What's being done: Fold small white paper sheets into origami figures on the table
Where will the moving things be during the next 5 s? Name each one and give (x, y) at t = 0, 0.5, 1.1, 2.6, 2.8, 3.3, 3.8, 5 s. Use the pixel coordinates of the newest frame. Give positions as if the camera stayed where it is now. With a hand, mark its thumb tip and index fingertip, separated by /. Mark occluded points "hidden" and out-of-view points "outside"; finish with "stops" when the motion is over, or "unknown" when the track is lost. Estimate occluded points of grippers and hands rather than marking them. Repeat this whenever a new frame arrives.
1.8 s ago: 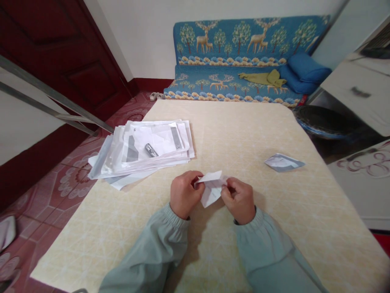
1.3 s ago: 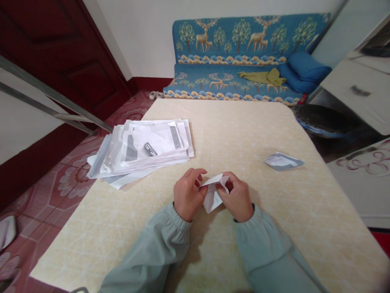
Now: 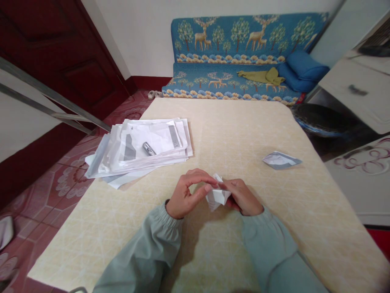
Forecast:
white folded origami paper: (217, 194) (210, 189) (212, 194) (215, 188) (214, 186) (216, 204) (210, 192) (214, 185)
left hand: (212, 185)/(219, 186) (205, 175)/(206, 179) (206, 175)/(207, 185) (213, 188)/(219, 185) (217, 192)/(221, 187) (218, 189)/(213, 192) (210, 176)/(208, 182) (211, 184)/(208, 182)
right hand: (218, 182)/(222, 199) (228, 176)/(217, 177) (222, 185)/(219, 188) (223, 182)/(218, 185) (220, 182)/(218, 186) (220, 182)/(218, 189) (218, 187)/(214, 172) (212, 187)/(214, 181)

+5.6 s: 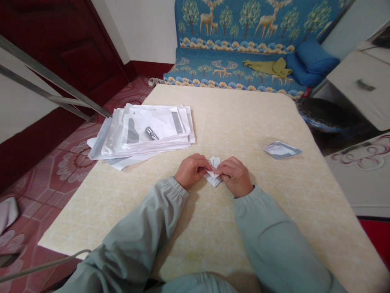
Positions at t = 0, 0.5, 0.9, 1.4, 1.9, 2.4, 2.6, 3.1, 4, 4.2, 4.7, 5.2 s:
left hand: (207, 169)/(212, 172) (206, 170)/(211, 173) (208, 173)/(211, 176) (208, 173)/(211, 176) (206, 174)/(212, 176) (204, 174)/(211, 174) (203, 173)/(207, 172) (204, 178)/(207, 178) (214, 188)/(217, 188) stops
right hand: (221, 170)/(214, 175) (224, 170)/(219, 176) (222, 178)/(213, 173) (220, 176)/(213, 179) (221, 176)/(213, 180) (218, 177)/(213, 181) (217, 177)/(213, 180) (218, 176)/(213, 180) (228, 172)/(223, 170) (230, 170)/(224, 170) (232, 172)/(226, 170) (231, 169)/(229, 167)

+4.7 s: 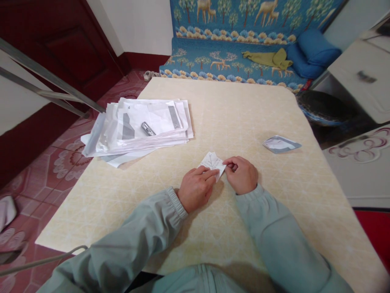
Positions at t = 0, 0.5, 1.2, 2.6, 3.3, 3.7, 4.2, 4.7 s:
left hand: (213, 184)/(217, 181) (213, 183)/(217, 181) (200, 173)/(206, 171) (195, 159)/(199, 158) (200, 158)/(197, 159) (203, 158)/(196, 158) (210, 165)/(197, 157) (212, 175)/(199, 157)
right hand: (230, 167)/(224, 165) (229, 164)/(227, 163) (217, 169)/(216, 169) (214, 171)/(209, 163) (214, 171)/(209, 163) (213, 171)/(208, 164) (214, 170)/(208, 163) (219, 168)/(223, 152)

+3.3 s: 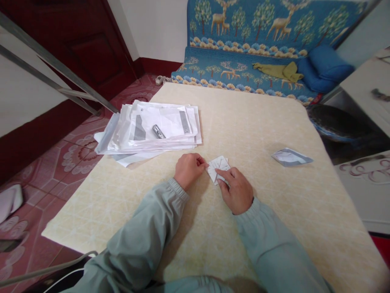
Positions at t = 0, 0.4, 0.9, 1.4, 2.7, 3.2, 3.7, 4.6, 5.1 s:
white folded origami paper: (218, 169) (220, 170) (218, 168) (218, 170) (224, 174) (223, 182) (219, 176) (226, 172) (220, 173)
left hand: (208, 164)/(204, 165) (211, 165)/(204, 164) (217, 173)/(205, 163) (219, 183)/(207, 164) (228, 191)/(230, 170) (226, 186)/(219, 182) (218, 173)/(215, 174) (223, 181)/(225, 174) (216, 175)/(223, 178)
right hand: (221, 180)/(216, 171) (220, 179)/(215, 171) (222, 179)/(216, 170) (226, 176)/(231, 160) (236, 175)/(229, 175) (236, 179)/(229, 177) (225, 183)/(222, 183) (233, 177)/(229, 177) (230, 176)/(221, 177)

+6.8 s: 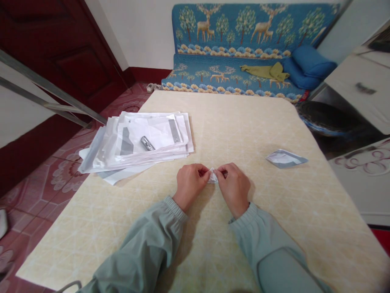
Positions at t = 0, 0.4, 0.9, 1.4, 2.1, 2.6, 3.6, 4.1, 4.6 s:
white folded origami paper: (213, 177) (213, 177) (215, 176) (216, 177) (216, 177) (212, 176) (208, 177) (211, 176) (219, 169)
left hand: (209, 172)/(208, 174) (209, 172)/(211, 170) (212, 174)/(212, 173) (212, 174)/(213, 173) (214, 177)/(214, 174) (210, 177)/(211, 178) (193, 177)/(198, 172) (205, 179)/(200, 177) (208, 172)/(205, 167)
right hand: (217, 169)/(219, 173) (218, 170)/(219, 173) (219, 169)/(221, 171) (222, 177)/(222, 169) (224, 179)/(224, 181) (196, 196)/(210, 171) (197, 203)/(211, 176) (219, 183)/(215, 171) (226, 175)/(227, 169)

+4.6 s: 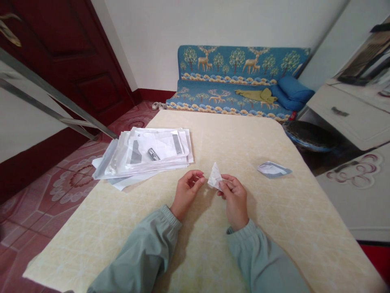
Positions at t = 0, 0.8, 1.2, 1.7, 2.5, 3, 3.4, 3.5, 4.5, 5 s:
white folded origami paper: (215, 177) (208, 179) (213, 182) (211, 183) (213, 189) (215, 196) (216, 195) (215, 195) (210, 190) (210, 189)
left hand: (206, 179)/(203, 176) (208, 182)/(210, 174) (206, 181)/(202, 176) (210, 186)/(206, 180) (206, 189)/(206, 189) (206, 193)/(218, 194) (210, 206)/(215, 197) (214, 209)/(215, 199) (209, 191)/(210, 191) (209, 190)/(208, 179)
right hand: (221, 182)/(222, 177) (215, 183)/(212, 179) (219, 185)/(219, 182) (213, 189)/(213, 186) (218, 184)/(211, 189) (213, 193)/(216, 181) (217, 193)/(222, 183) (216, 195)/(221, 185) (213, 190)/(212, 200) (212, 191)/(213, 192)

